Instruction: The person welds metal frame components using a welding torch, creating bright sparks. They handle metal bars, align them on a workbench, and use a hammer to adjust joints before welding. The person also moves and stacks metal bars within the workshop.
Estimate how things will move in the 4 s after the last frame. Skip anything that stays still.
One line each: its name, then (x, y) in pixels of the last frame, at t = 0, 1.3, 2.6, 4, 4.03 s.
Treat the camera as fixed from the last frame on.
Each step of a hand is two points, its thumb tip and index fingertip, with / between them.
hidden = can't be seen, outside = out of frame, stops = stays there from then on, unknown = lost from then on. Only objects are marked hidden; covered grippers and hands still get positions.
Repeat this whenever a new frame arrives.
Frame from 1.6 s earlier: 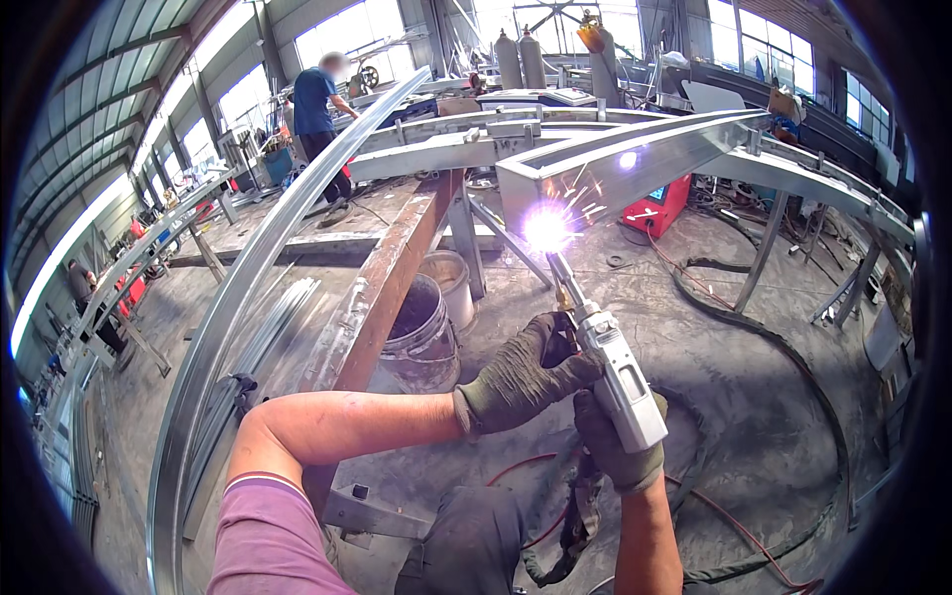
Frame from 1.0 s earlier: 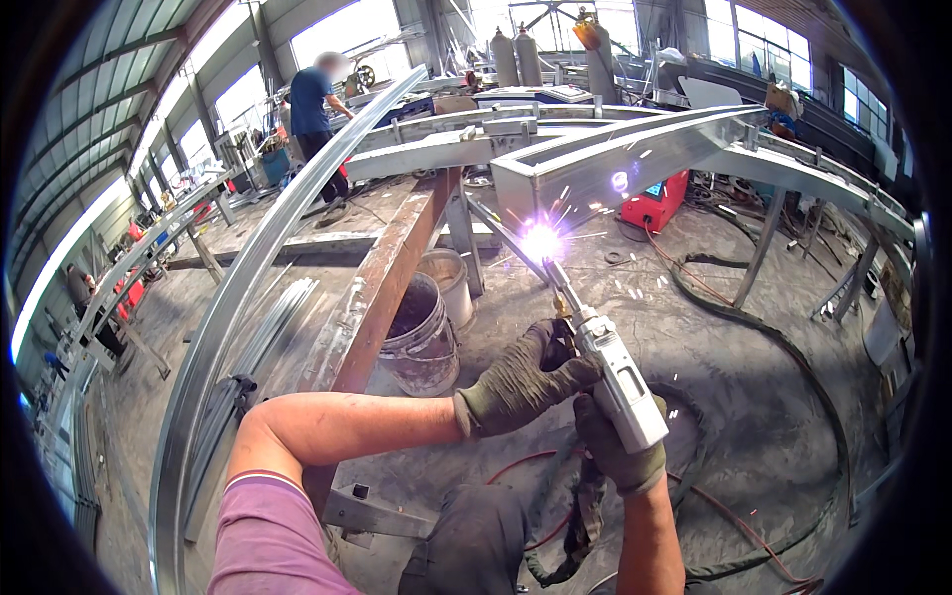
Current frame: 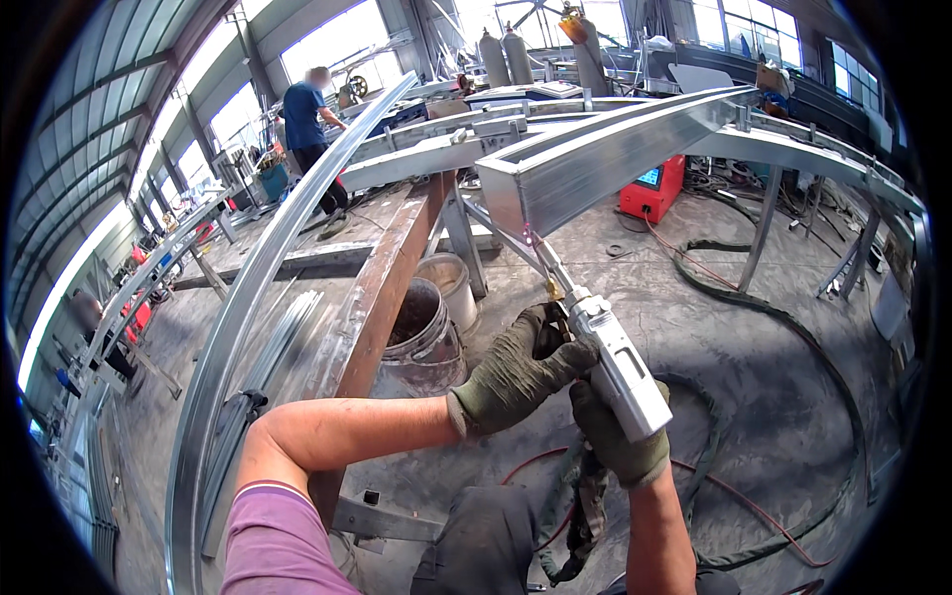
left hand: (589, 349)/(584, 315) (590, 347)/(578, 322) (586, 345)/(581, 315) (589, 354)/(589, 340) (591, 355)/(590, 338)

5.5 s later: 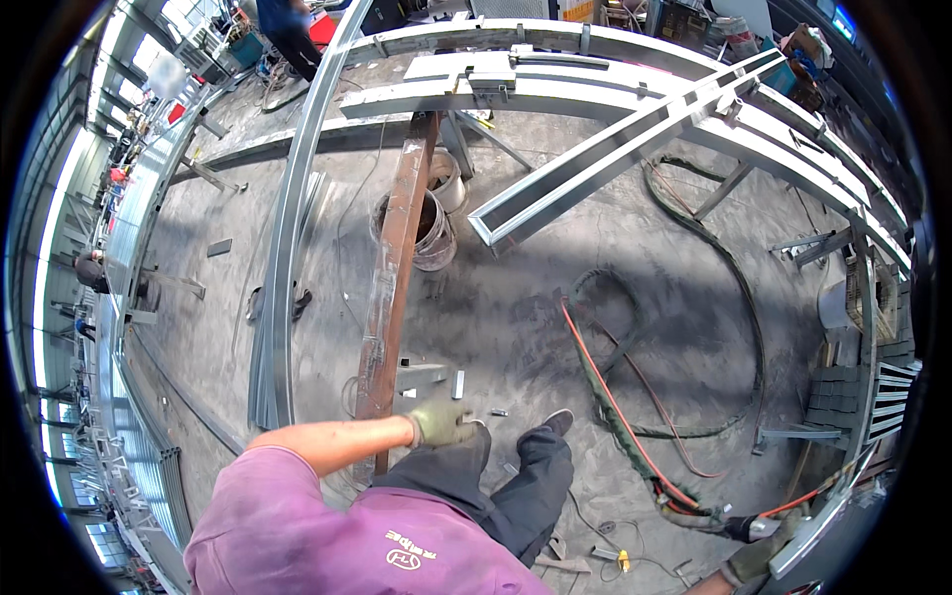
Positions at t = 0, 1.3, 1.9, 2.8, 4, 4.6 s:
silver handheld welding torch: (800, 541) (858, 502) (827, 304) (825, 245) (841, 277) (840, 285)
curved double-rail metal frame: (632, 144) (632, 144) (709, 95) (702, 97) (769, 154) (764, 161)
left hand: (476, 431)/(471, 413) (668, 191)/(659, 170) (715, 116)/(697, 102) (694, 90)/(683, 100) (760, 116)/(734, 122) (761, 123)/(736, 116)
right hand: (788, 504)/(785, 501) (852, 490)/(851, 498) (813, 305)/(817, 309) (814, 235)/(817, 245) (827, 259)/(828, 270) (824, 266)/(828, 276)

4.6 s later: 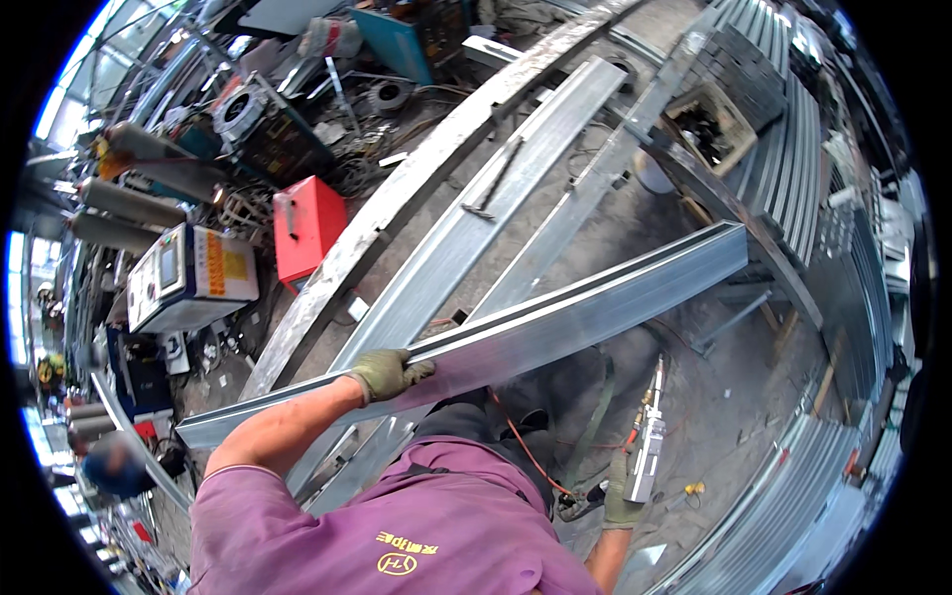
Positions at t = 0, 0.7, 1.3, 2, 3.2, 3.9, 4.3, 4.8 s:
silver handheld welding torch: (649, 446) (633, 467) (698, 450) (747, 370) (738, 328) (720, 334) (718, 325) (729, 323)
curved double-rail metal frame: (476, 350) (507, 312) (513, 302) (576, 291) (644, 245) (645, 251) (641, 245) (632, 247)
left hand: (433, 369)/(407, 366) (448, 312)/(424, 307) (438, 297)/(416, 288) (560, 307)/(566, 263) (661, 292)/(669, 264) (653, 282)/(643, 270) (657, 282)/(645, 268) (668, 287)/(659, 273)
right hand: (616, 459)/(628, 449) (598, 474)/(614, 464) (670, 452)/(683, 446) (731, 378)/(737, 374) (720, 331)/(724, 328) (709, 332)/(710, 331) (709, 329)/(710, 327) (714, 329)/(717, 326)

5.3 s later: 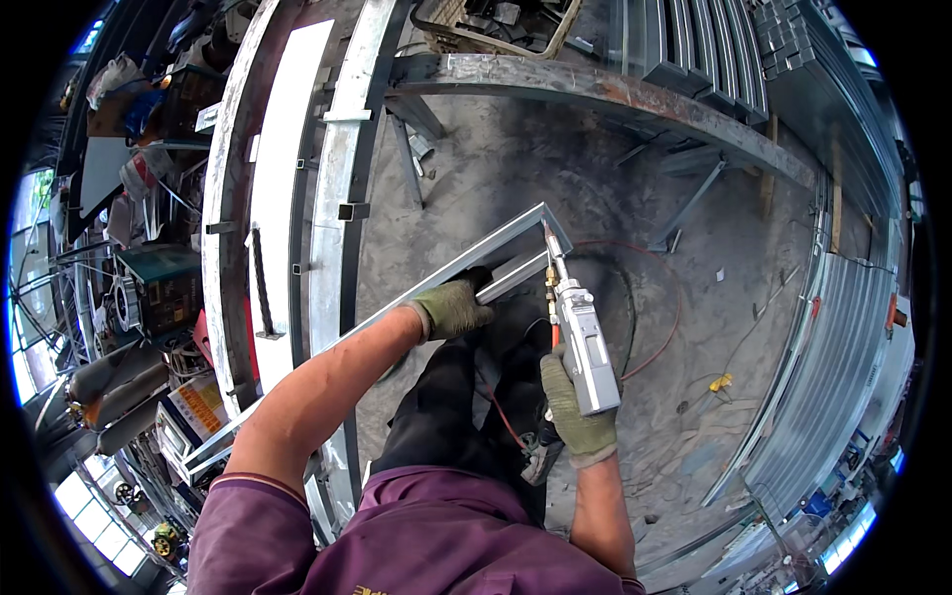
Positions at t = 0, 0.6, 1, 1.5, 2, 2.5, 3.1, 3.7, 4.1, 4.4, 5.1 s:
silver handheld welding torch: (582, 335) (585, 319) (582, 321) (580, 321) (576, 321) (575, 323) (573, 328) (571, 333) (568, 336) (588, 356) (502, 290)
curved double-rail metal frame: (369, 342) (374, 344) (376, 343) (375, 341) (376, 342) (377, 342) (376, 342) (374, 341) (373, 340) (376, 338) (299, 392)
left hand: (495, 314)/(490, 285) (499, 316)/(492, 288) (497, 316)/(492, 289) (496, 318)/(492, 292) (497, 320)/(492, 293) (494, 322)/(490, 297) (493, 320)/(491, 295) (494, 321)/(492, 295) (495, 320)/(492, 293) (498, 318)/(494, 290) (466, 384)/(456, 336)
right hand: (550, 361)/(556, 355) (541, 349)/(550, 340) (540, 349)/(548, 341) (534, 353)/(545, 338) (529, 346)/(545, 336) (528, 349)/(543, 338) (525, 361)/(540, 344) (528, 360)/(541, 342) (526, 366)/(534, 352) (541, 375)/(547, 371) (476, 340)/(482, 328)

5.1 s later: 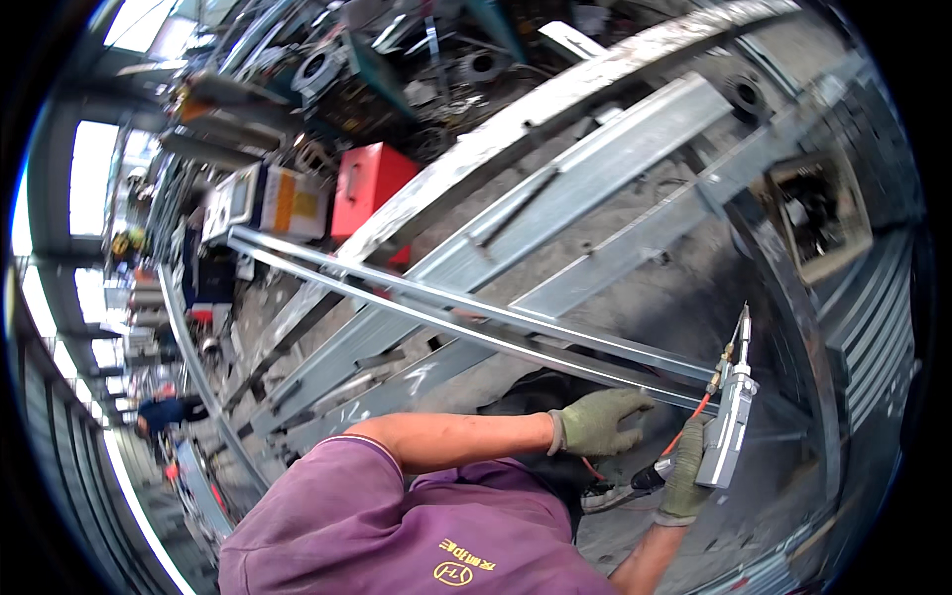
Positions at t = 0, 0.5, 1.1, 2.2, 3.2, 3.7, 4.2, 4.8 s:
silver handheld welding torch: (732, 414) (598, 411) (553, 446) (396, 445) (674, 522) (675, 484) (676, 476) (675, 475)
curved double-rail metal frame: (483, 323) (483, 323) (483, 323) (483, 323) (483, 323) (572, 346) (596, 348) (604, 350)
hammer with silver metal handle: hidden hidden (316, 413) (262, 381) (676, 380) (701, 351) stops
left hand: (635, 440)/(651, 403) (450, 463)/(444, 449) (303, 410)/(314, 418) (279, 383)/(286, 394) (624, 445)/(614, 443) (667, 407)/(663, 404) stops
right hand: (691, 426)/(696, 421) (577, 440)/(581, 429) (532, 466)/(540, 457) (382, 460)/(392, 457) (646, 517)/(655, 516) (653, 472)/(656, 475) (655, 463)/(654, 466) (654, 460)/(651, 468)

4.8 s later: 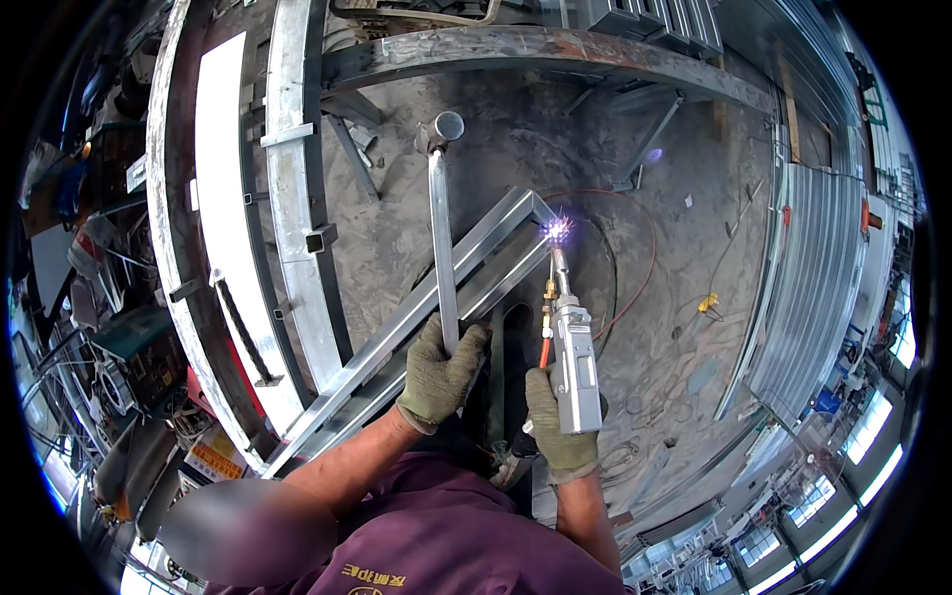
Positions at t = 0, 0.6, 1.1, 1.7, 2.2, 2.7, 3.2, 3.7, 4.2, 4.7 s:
silver handheld welding torch: (573, 356) (570, 356) (568, 355) (570, 364) (647, 400) (664, 399) (430, 298) (374, 268) (371, 277) (370, 281)
curved double-rail metal frame: (394, 342) (395, 345) (391, 347) (392, 348) (397, 368) (397, 368) (397, 368) (396, 363) (407, 364) (411, 362)
hammer with silver metal handle: (443, 245) (444, 245) (456, 248) (472, 255) (587, 355) (607, 353) (636, 279) (598, 280) (637, 257) (639, 246)
left hand: (478, 332)/(478, 325) (480, 331)/(480, 323) (483, 334)/(484, 325) (484, 348)/(486, 336) (575, 438)/(589, 422) (602, 428)/(607, 405) (514, 363)/(494, 336) (443, 313)/(436, 302) (446, 310)/(443, 304) (451, 315)/(442, 306)
right hand: (533, 374)/(541, 381) (530, 375)/(540, 377) (526, 377)/(534, 381) (530, 387)/(533, 392) (581, 429)/(609, 393) (657, 320)/(605, 309) (633, 262)/(620, 266) (597, 276)/(596, 294) (622, 235)/(621, 260) (605, 238)/(608, 257)

